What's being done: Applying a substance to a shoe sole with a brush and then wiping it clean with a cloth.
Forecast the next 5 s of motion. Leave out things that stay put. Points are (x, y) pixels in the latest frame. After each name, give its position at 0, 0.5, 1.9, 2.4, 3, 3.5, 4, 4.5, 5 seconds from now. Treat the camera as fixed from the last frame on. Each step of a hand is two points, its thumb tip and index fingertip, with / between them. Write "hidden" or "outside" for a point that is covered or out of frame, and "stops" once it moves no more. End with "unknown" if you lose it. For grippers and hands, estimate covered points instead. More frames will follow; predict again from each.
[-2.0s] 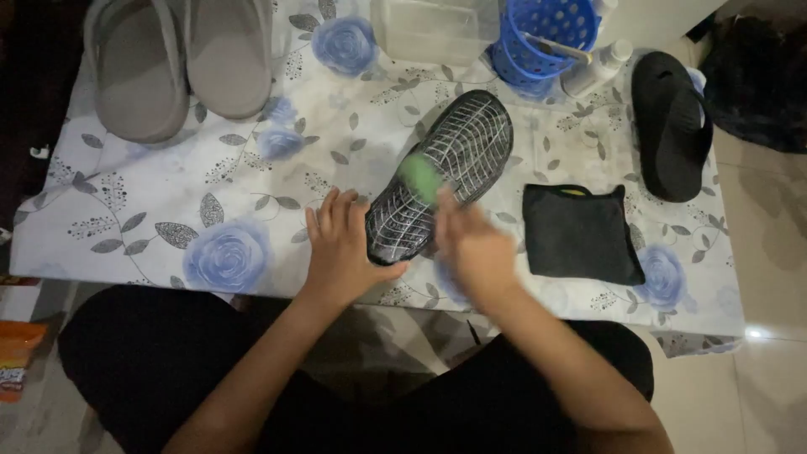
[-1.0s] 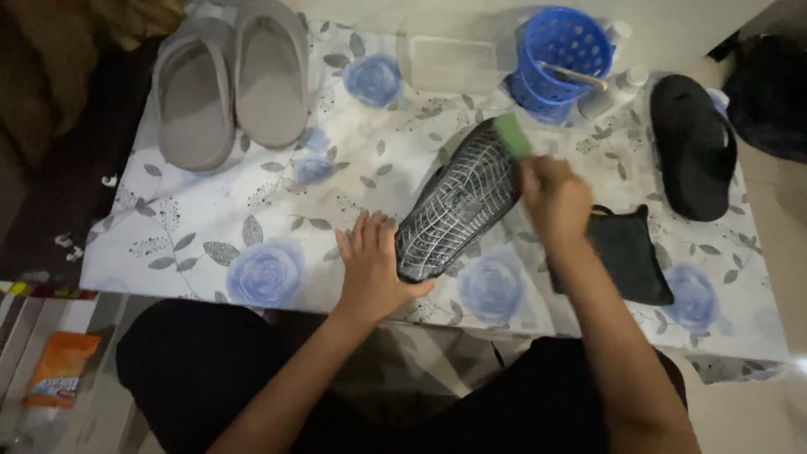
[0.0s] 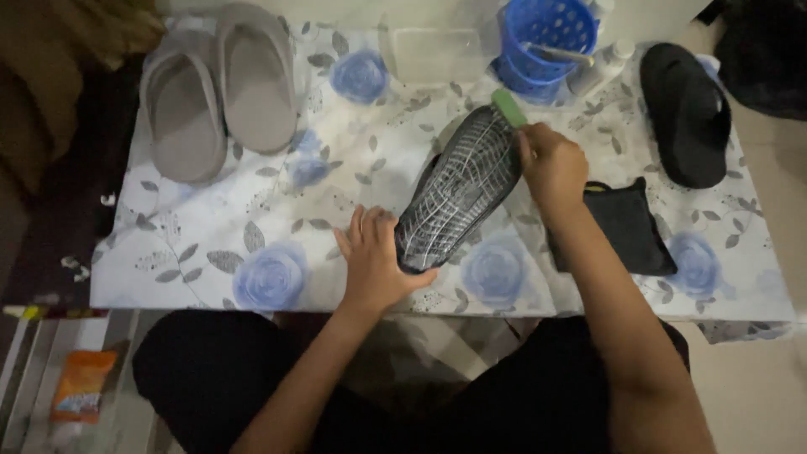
green scrub brush: (511, 111) (499, 129) (486, 160) (527, 133) (522, 137) (532, 125) (507, 138) (479, 143) (441, 167)
right hand: (521, 135)/(527, 139) (518, 166)/(522, 158) (496, 203)/(504, 200) (537, 165)/(541, 172) (531, 171)/(532, 158) (543, 154)/(542, 145) (521, 179)/(521, 162) (502, 185)/(499, 168) (459, 199)/(461, 195)

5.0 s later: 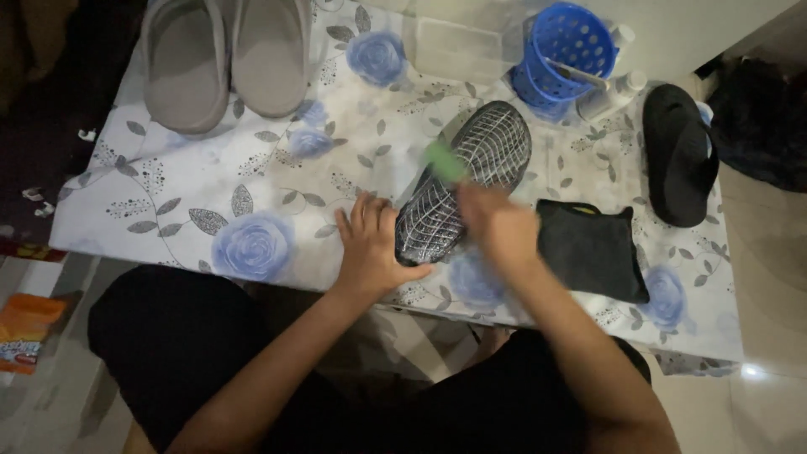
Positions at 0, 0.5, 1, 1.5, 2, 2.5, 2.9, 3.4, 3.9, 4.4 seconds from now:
green scrub brush: (449, 166) (434, 192) (483, 172) (497, 158) (529, 137) (511, 165) (463, 214) (458, 226) (482, 220) (502, 197)
right hand: (462, 201)/(464, 197) (453, 227)/(452, 212) (488, 213)/(494, 199) (504, 201)/(505, 195) (536, 176)/(533, 168) (521, 208)/(520, 184) (471, 269)/(468, 231) (463, 269)/(462, 238) (478, 269)/(482, 238) (504, 249)/(501, 216)

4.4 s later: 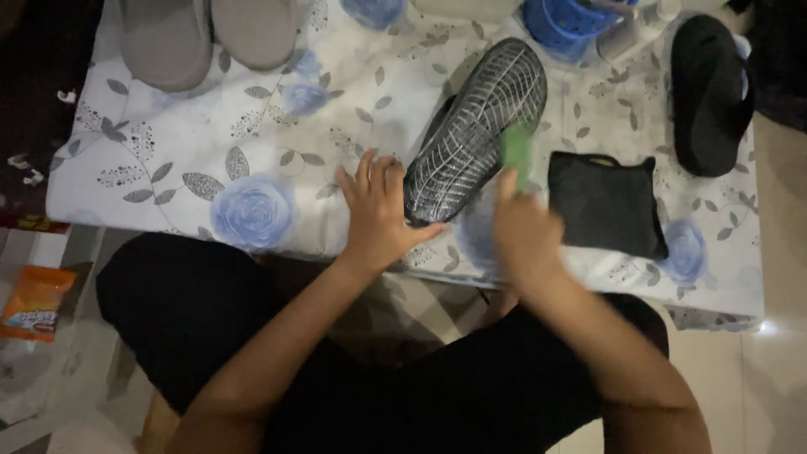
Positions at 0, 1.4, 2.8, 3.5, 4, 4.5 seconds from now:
green scrub brush: (516, 151) (477, 145) (456, 182) (480, 162) (485, 166) (500, 155)
right hand: (516, 208)/(513, 172) (488, 199)/(484, 173) (491, 221)/(476, 205) (504, 202)/(493, 177) (506, 192)/(501, 170) (513, 182)/(515, 165)

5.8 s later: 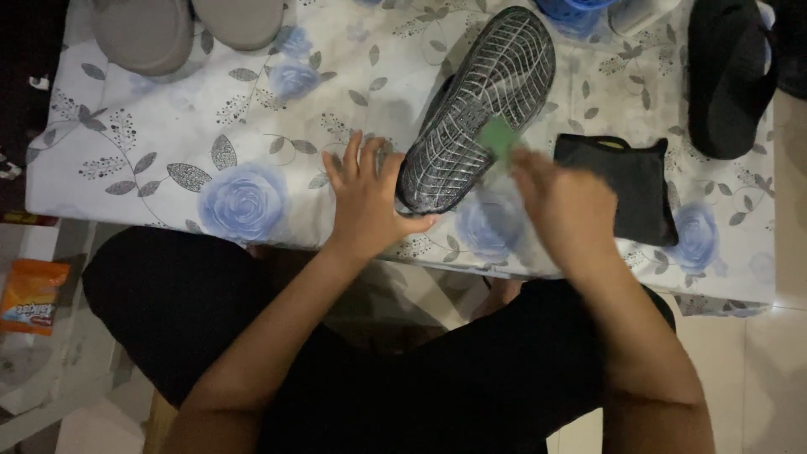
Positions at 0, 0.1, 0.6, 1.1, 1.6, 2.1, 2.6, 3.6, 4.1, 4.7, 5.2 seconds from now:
green scrub brush: (502, 141) (508, 137) (474, 179) (478, 169) (451, 171) (454, 149) (445, 146) (429, 153) (426, 162) (419, 199) (424, 199)
left hand: (433, 216)/(403, 158) (433, 216)/(404, 157) (436, 217)/(404, 158) (437, 213)/(404, 156) (440, 216)/(404, 155) (441, 212)/(404, 152) (441, 213)/(402, 153) (440, 211)/(402, 155) (439, 210)/(401, 154) (420, 203)/(389, 131) (434, 207)/(402, 150)
right hand: (517, 176)/(521, 163) (519, 175)/(528, 162) (498, 211)/(496, 192) (498, 199)/(498, 183) (479, 208)/(494, 202) (471, 186)/(482, 181) (465, 189)/(455, 161) (453, 197)/(447, 170) (445, 209)/(442, 185) (435, 234)/(427, 216) (445, 227)/(435, 211)

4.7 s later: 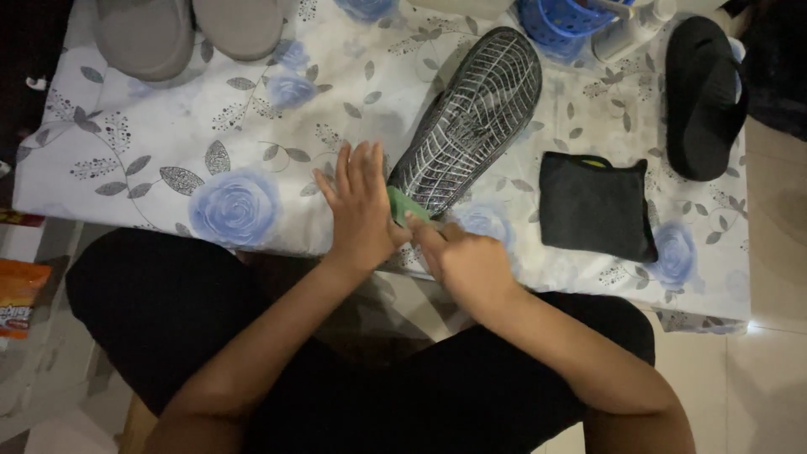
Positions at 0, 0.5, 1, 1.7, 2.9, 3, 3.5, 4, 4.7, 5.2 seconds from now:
green scrub brush: (409, 209) (413, 209) (469, 178) (494, 162) (480, 188) (508, 161) (530, 128) (524, 131) (519, 123) (545, 114)
left hand: (409, 215)/(380, 144) (423, 219)/(393, 162) (428, 221)/(392, 163) stops
right hand: (423, 243)/(416, 226) (433, 236)/(424, 220) (490, 210)/(476, 201) (513, 191)/(514, 179) (487, 209)/(500, 208) (519, 182)/(521, 181) (535, 164)/(535, 176) (531, 164)/(544, 172) (516, 152)/(541, 161) (541, 142)/(561, 154)

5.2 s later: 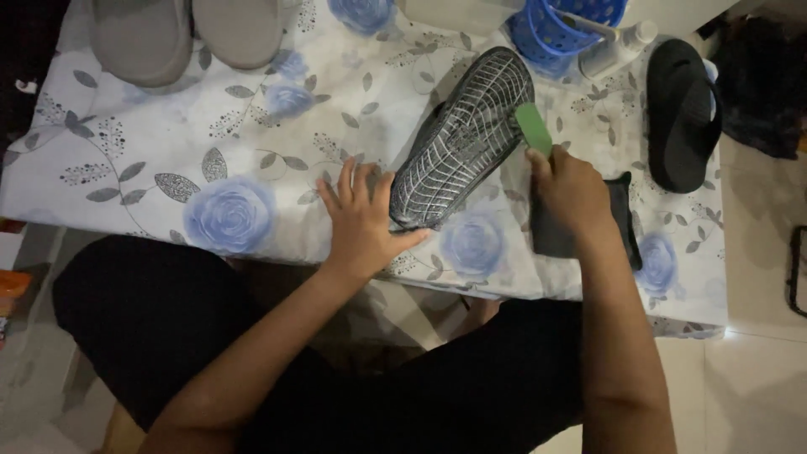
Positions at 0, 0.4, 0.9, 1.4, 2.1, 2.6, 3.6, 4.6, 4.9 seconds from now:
green scrub brush: (535, 130) (468, 180) (443, 202) (535, 116) (534, 104) (528, 94) (516, 77) (528, 86) (465, 116)
right hand: (532, 156)/(550, 168) (478, 209)/(496, 200) (463, 210)/(477, 207) (557, 127)/(563, 160) (539, 135)/(548, 123) (537, 120)/(545, 115) (528, 103)/(535, 97) (537, 108)/(544, 108) (479, 143)/(488, 139)

